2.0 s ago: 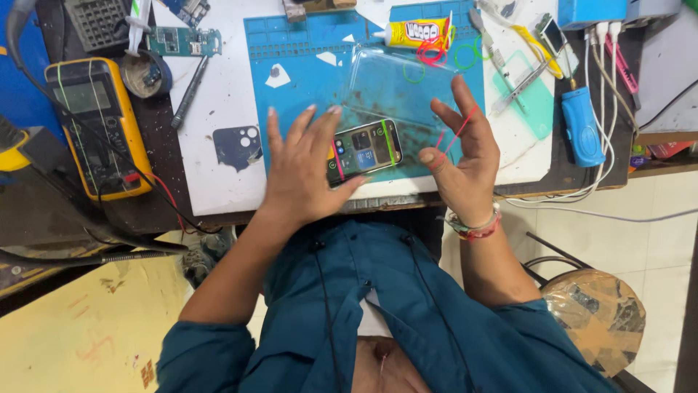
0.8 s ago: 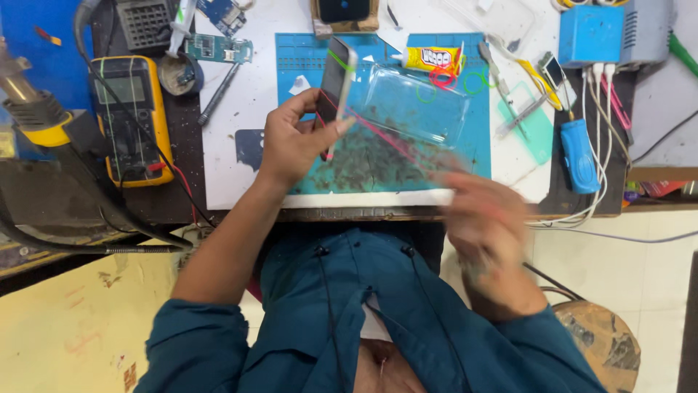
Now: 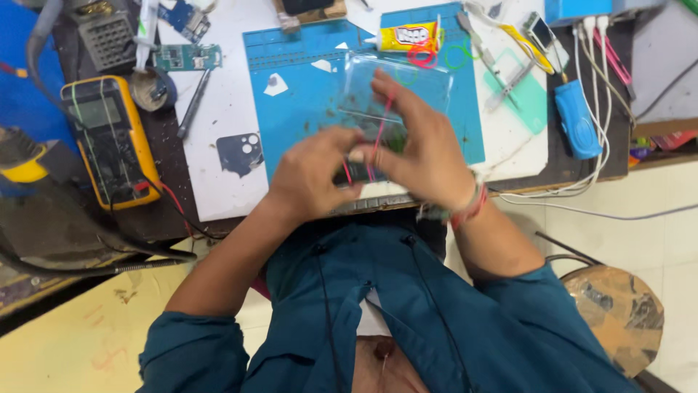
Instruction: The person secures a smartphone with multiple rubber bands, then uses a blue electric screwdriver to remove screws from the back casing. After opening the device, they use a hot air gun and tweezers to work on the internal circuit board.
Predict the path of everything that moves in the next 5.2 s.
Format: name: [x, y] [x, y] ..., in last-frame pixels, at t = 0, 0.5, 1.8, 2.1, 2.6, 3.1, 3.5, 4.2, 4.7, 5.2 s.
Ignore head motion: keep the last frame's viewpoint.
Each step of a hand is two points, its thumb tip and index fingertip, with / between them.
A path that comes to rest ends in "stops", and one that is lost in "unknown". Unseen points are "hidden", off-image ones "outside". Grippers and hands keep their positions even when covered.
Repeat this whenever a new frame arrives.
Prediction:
white smartphone: [365, 164] [346, 130] [356, 136] [360, 137] [355, 145] [354, 166] [337, 157] [323, 154] stops
pink rubber band: [381, 131] [374, 153] [354, 144] [357, 147] [351, 153] [350, 177] [333, 167] [326, 151] [326, 151] [332, 149]
green rubber band: [457, 56] [457, 56] [457, 56] [457, 56] [457, 56] [457, 56] [457, 56] [457, 55] [372, 191] [410, 162]
left hand: [359, 183]/[355, 133] [360, 167]/[331, 118] [367, 173]/[347, 133] [370, 174]/[346, 134] [369, 178]/[329, 134] [371, 197]/[355, 144] [355, 183]/[321, 133] [314, 173]/[287, 141] [341, 180]/[342, 175] [346, 210]/[308, 106]
right hand: [368, 155]/[382, 97] [357, 159]/[389, 98] [379, 163]/[387, 154] [381, 166]/[384, 161] [382, 158]/[378, 143] [390, 155]/[389, 138] [460, 81]/[466, 70] [450, 76]/[451, 66] [402, 209]/[398, 211] [387, 180]/[401, 127]

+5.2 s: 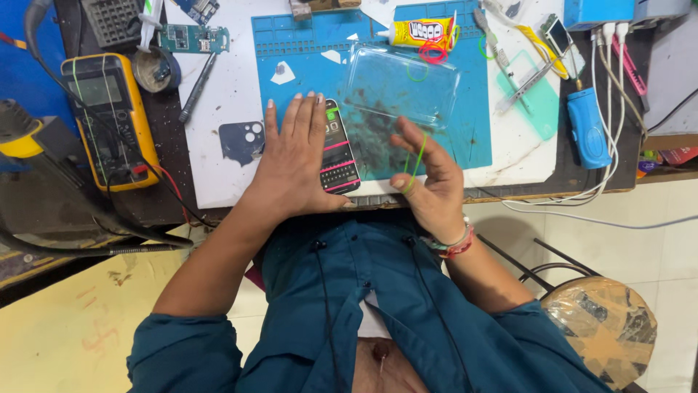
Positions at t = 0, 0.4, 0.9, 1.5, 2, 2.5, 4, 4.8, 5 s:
white smartphone: [329, 147] [346, 164] [292, 69] [378, 178] [367, 178] [312, 154] [327, 149] [266, 59] [296, 55]
pink rubber band: [335, 145] [353, 164] [283, 72] [384, 179] [373, 172] [313, 157] [330, 153] hidden hidden
green rubber band: [416, 164] [385, 159] [367, 145] [393, 166] [363, 165] [302, 151] hidden hidden hidden
pink rubber band: hidden hidden hidden hidden [433, 58] [429, 56] [400, 174] [360, 159] [376, 161]
left hand: [347, 208]/[313, 100] [357, 213]/[347, 113] [345, 119]/[234, 7] [374, 221]/[384, 114] [366, 190]/[340, 124] [326, 193]/[310, 168] [341, 209]/[319, 98] [316, 94]/[223, 7] [336, 104]/[254, 6]
right hand: [391, 181]/[408, 126] [359, 187]/[385, 109] [432, 203]/[416, 223] [377, 192]/[395, 115] [380, 184]/[369, 178] [436, 63]/[452, 50] [376, 190]/[398, 137] [475, 231]/[442, 225] [495, 252]/[523, 228]

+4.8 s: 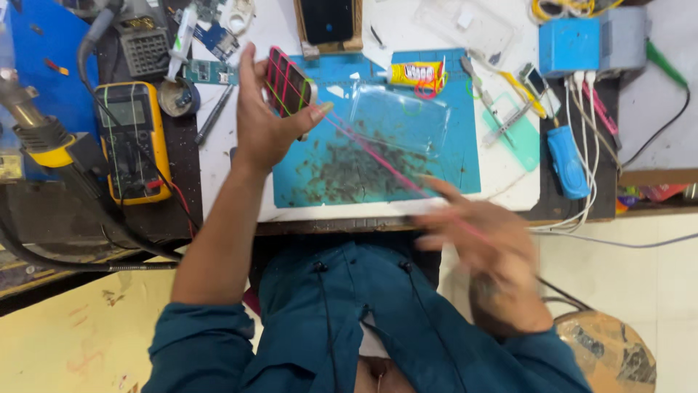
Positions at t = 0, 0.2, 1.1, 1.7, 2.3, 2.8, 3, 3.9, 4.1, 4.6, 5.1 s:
white smartphone: [288, 87] [315, 85] [376, 185] [346, 177] [351, 173] [351, 173] [355, 182] [372, 192] [373, 193] [340, 119] [342, 154]
pink rubber band: hidden hidden [378, 195] [349, 177] [353, 168] [353, 168] [354, 182] hidden hidden hidden hidden
green rubber band: hidden hidden [359, 207] [346, 185] [354, 188] [360, 191] [363, 192] hidden hidden hidden hidden
pink rubber band: [376, 156] [386, 167] [391, 174] [354, 159] [357, 160] [357, 160] [380, 162] [395, 180] [399, 185] [382, 169] [362, 151]
green rubber band: [470, 87] [470, 87] [470, 87] [474, 86] [377, 184] [414, 183] [428, 178] [388, 198] [384, 204] [406, 152] [365, 159]
left hand: [331, 119]/[255, 44] [348, 127]/[282, 44] [377, 245]/[371, 135] [330, 188]/[330, 174] [360, 202]/[360, 190] [382, 218]/[378, 199] [358, 208]/[347, 156] [365, 198]/[382, 179] [369, 212]/[378, 170] [356, 143]/[341, 94] [363, 196]/[347, 137]
right hand: [470, 239]/[440, 233] [489, 263]/[513, 239] [382, 198]/[373, 194] [470, 95]/[479, 83] [384, 194]/[377, 187] [388, 209]/[408, 166] [394, 203]/[432, 147] [382, 205]/[383, 186] [382, 219]/[385, 199] [480, 215]/[521, 159] [433, 151]/[395, 124]

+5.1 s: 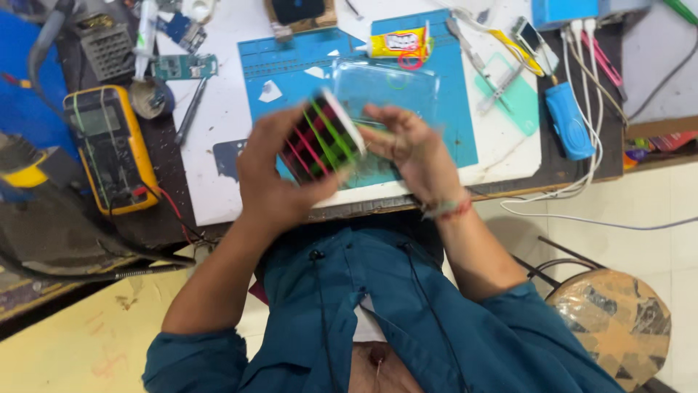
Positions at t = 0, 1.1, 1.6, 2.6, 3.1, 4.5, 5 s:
white smartphone: [322, 139] [373, 183] [371, 184] [353, 149] [338, 156] [372, 185] [376, 177]
pink rubber band: hidden hidden hidden [351, 153] [348, 157] hidden [380, 176]
pink rubber band: [316, 136] hidden hidden [339, 137] [317, 118] [363, 159] [371, 166]
green rubber band: [344, 142] [389, 184] [388, 187] [352, 127] [325, 135] [364, 178] [393, 155]
left hand: [350, 181]/[326, 120] [365, 191]/[377, 173] [365, 197]/[357, 197] [338, 153]/[359, 123] [334, 151]/[346, 137] [379, 193]/[381, 182] [368, 196]/[373, 174]
right hand: [419, 127]/[379, 101] [417, 155]/[404, 161] [417, 173]/[401, 177] [397, 166]/[403, 146] [373, 185]/[373, 178] [400, 141]/[391, 160] [426, 129]/[409, 135]

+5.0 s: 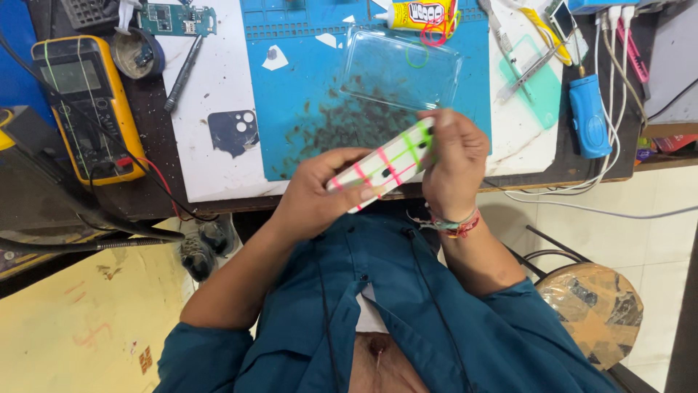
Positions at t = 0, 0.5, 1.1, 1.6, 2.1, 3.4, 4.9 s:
white smartphone: [384, 167] [385, 169] [373, 172] [367, 175] [364, 180] [353, 142] [350, 132]
pink rubber band: [388, 166] hidden hidden hidden hidden [356, 140] [354, 131]
pink rubber band: [397, 175] [394, 171] [396, 170] [366, 164] [366, 176] [360, 150] [359, 139]
green rubber band: [410, 148] hidden hidden hidden hidden [375, 129] [371, 115]
blue electric screwdriver: [589, 116] [589, 116] [589, 116] [589, 116] [589, 116] [593, 107] [395, 190]
left hand: [373, 186]/[379, 162] [369, 183]/[377, 162] [367, 181]/[375, 159] [373, 180]/[375, 162] [369, 185]/[371, 174] [335, 152]/[338, 133] [338, 154]/[334, 126]
right hand: [442, 115]/[421, 120] [441, 129]/[430, 125] [400, 139]/[406, 143] [368, 166]/[377, 156] [363, 158]/[378, 162] [578, 113]/[612, 97] [380, 198]/[400, 172]

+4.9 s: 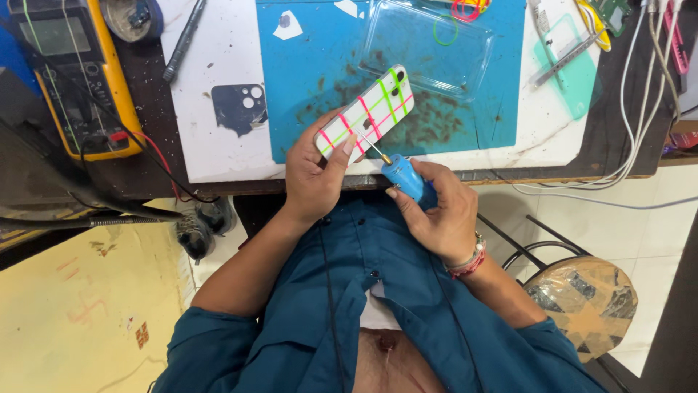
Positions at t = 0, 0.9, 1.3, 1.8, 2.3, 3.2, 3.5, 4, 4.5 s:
blue electric screwdriver: [409, 182] [392, 187] [390, 188] [389, 189] [390, 191] [390, 194] [389, 193] [390, 197] [394, 201]
left hand: [350, 142]/[346, 110] [348, 153]/[345, 107] [348, 153]/[345, 106] [347, 155]/[344, 106] [345, 160]/[344, 106] [326, 148]/[341, 103] [281, 128]/[338, 103] [270, 119]/[340, 103] [317, 117]/[341, 103]
right hand: [392, 190]/[415, 163] [380, 196]/[400, 169] [378, 199]/[398, 172] [378, 199]/[397, 174] [378, 200]/[397, 176] [378, 204]/[395, 178] [380, 202]/[397, 176] [381, 206]/[396, 181] [384, 209]/[400, 184]

